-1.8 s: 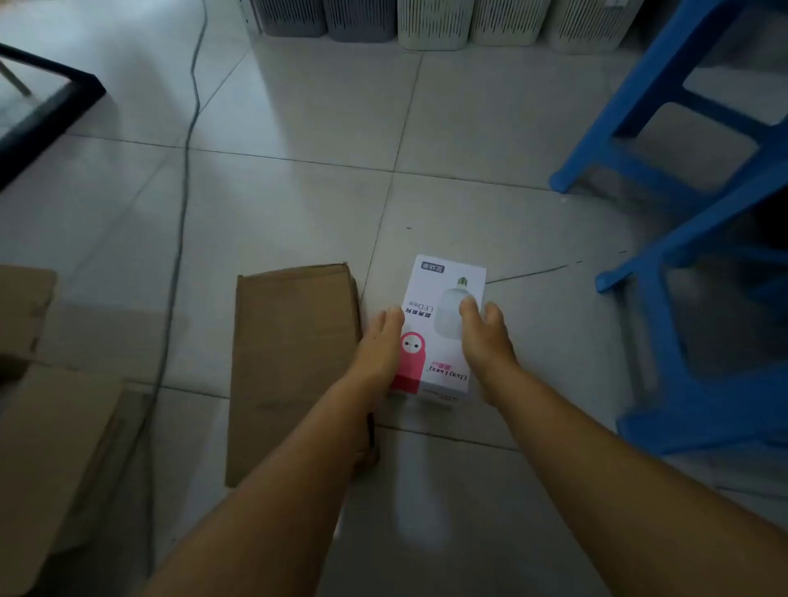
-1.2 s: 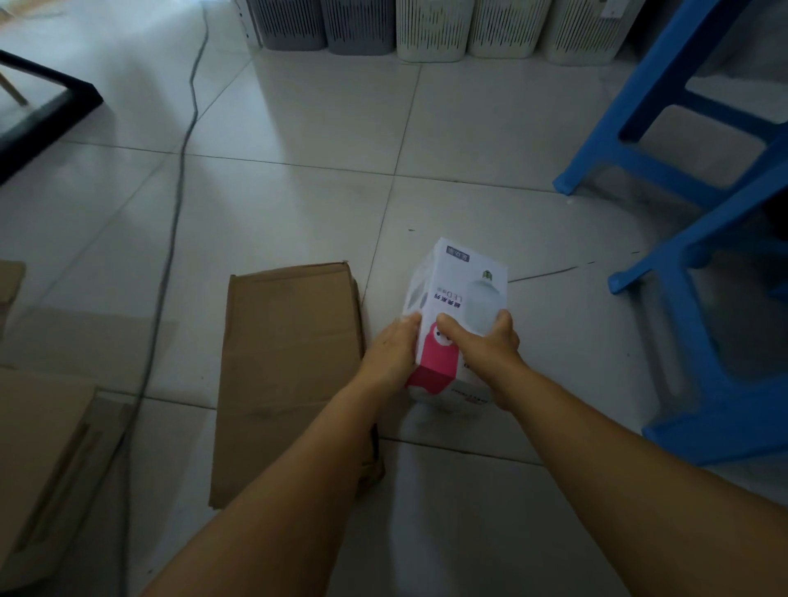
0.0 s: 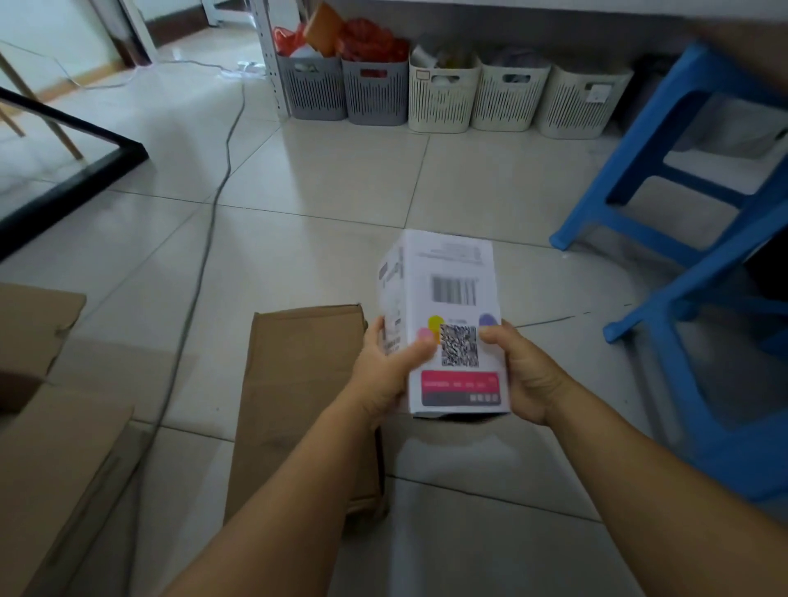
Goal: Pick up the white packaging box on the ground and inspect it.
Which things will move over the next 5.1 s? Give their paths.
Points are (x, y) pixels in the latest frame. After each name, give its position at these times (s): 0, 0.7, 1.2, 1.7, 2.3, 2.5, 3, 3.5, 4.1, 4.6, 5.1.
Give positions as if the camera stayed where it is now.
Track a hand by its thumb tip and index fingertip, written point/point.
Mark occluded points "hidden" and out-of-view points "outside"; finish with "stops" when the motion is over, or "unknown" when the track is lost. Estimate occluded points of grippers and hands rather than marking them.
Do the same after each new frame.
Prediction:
white and pink light bulb box: (446, 322) (462, 310) (464, 326) (471, 276) (422, 293) (412, 326) (427, 369) (439, 352) (428, 319) (420, 322) (478, 174)
left hand: (439, 342)/(396, 321) (488, 362)/(400, 278) (412, 326)/(406, 299) (416, 294)/(397, 310) (384, 304)/(315, 330) (380, 306)/(309, 304) (388, 320)/(360, 306) (425, 332)/(396, 305) (389, 299)/(380, 287) (367, 293)/(392, 297) (403, 83)/(408, 164)
right hand: (468, 336)/(462, 323) (464, 312)/(497, 303) (479, 317)/(496, 313) (482, 287)/(475, 295) (468, 305)/(480, 336) (453, 321)/(504, 321) (436, 341)/(452, 320) (468, 312)/(464, 307) (479, 280)/(451, 288) (466, 280)/(436, 289) (562, 101)/(491, 133)

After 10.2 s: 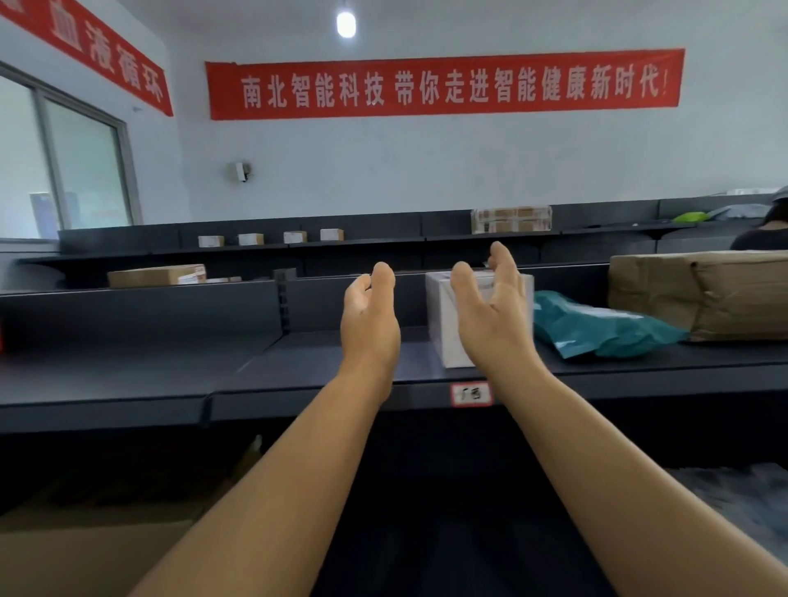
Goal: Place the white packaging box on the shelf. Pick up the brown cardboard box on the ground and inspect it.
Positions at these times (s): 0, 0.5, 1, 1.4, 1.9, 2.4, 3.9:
left hand: (382, 262)/(371, 267) outside unknown
right hand: (461, 260)/(496, 236) (40, 426)/(74, 418) outside unknown

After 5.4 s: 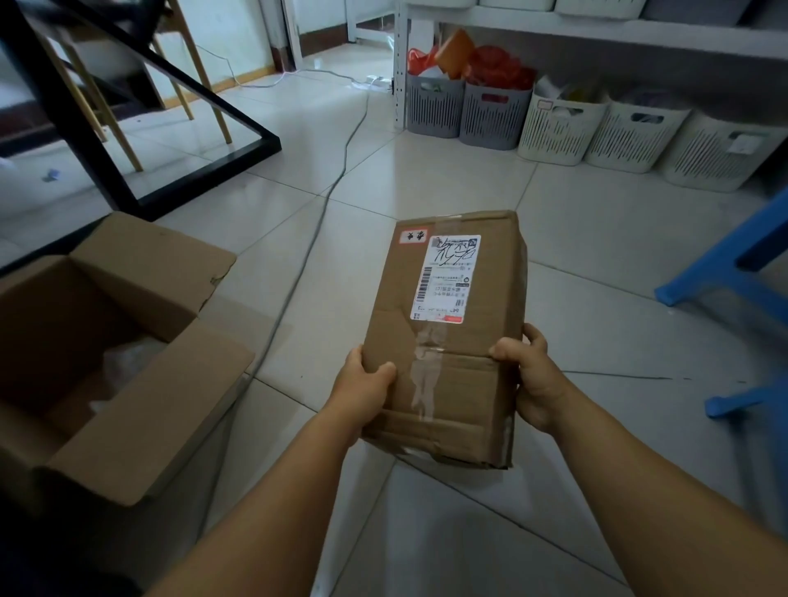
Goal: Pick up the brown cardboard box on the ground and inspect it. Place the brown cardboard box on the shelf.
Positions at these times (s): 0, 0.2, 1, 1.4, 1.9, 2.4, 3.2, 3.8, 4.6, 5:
taped brown cardboard box: (446, 337) (444, 334) (445, 343) (392, 327) (397, 314) (422, 297) (433, 255) (415, 268) hidden hidden
left hand: (390, 361)/(374, 345) (394, 364)/(373, 347) (413, 368)/(405, 284) (407, 357)/(352, 287) (354, 314)/(332, 315) (368, 304)/(359, 300) (370, 262)/(364, 266) (365, 289)/(348, 285) unknown
right hand: (483, 351)/(507, 327) (478, 340)/(504, 318) (446, 392)/(416, 293) (421, 342)/(401, 258) (422, 341)/(479, 275) (467, 294)/(480, 279) (509, 263)/(466, 278) (482, 276)/(450, 296) unknown

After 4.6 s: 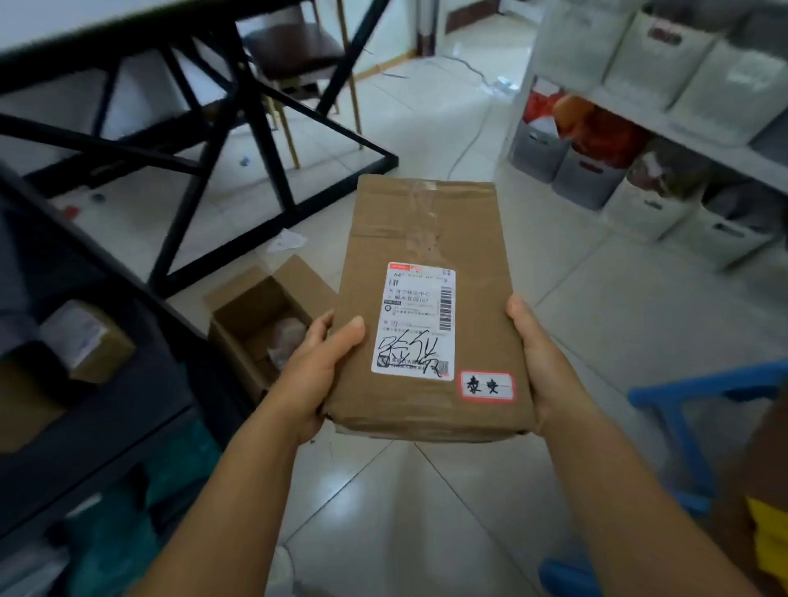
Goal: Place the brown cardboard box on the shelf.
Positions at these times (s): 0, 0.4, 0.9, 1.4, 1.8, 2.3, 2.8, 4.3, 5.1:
taped brown cardboard box: (428, 308) (321, 306) hidden hidden hidden hidden hidden hidden hidden
left hand: (362, 326)/(352, 311) (157, 358)/(175, 343) unknown
right hand: (504, 296)/(467, 314) (436, 222)/(386, 275) unknown

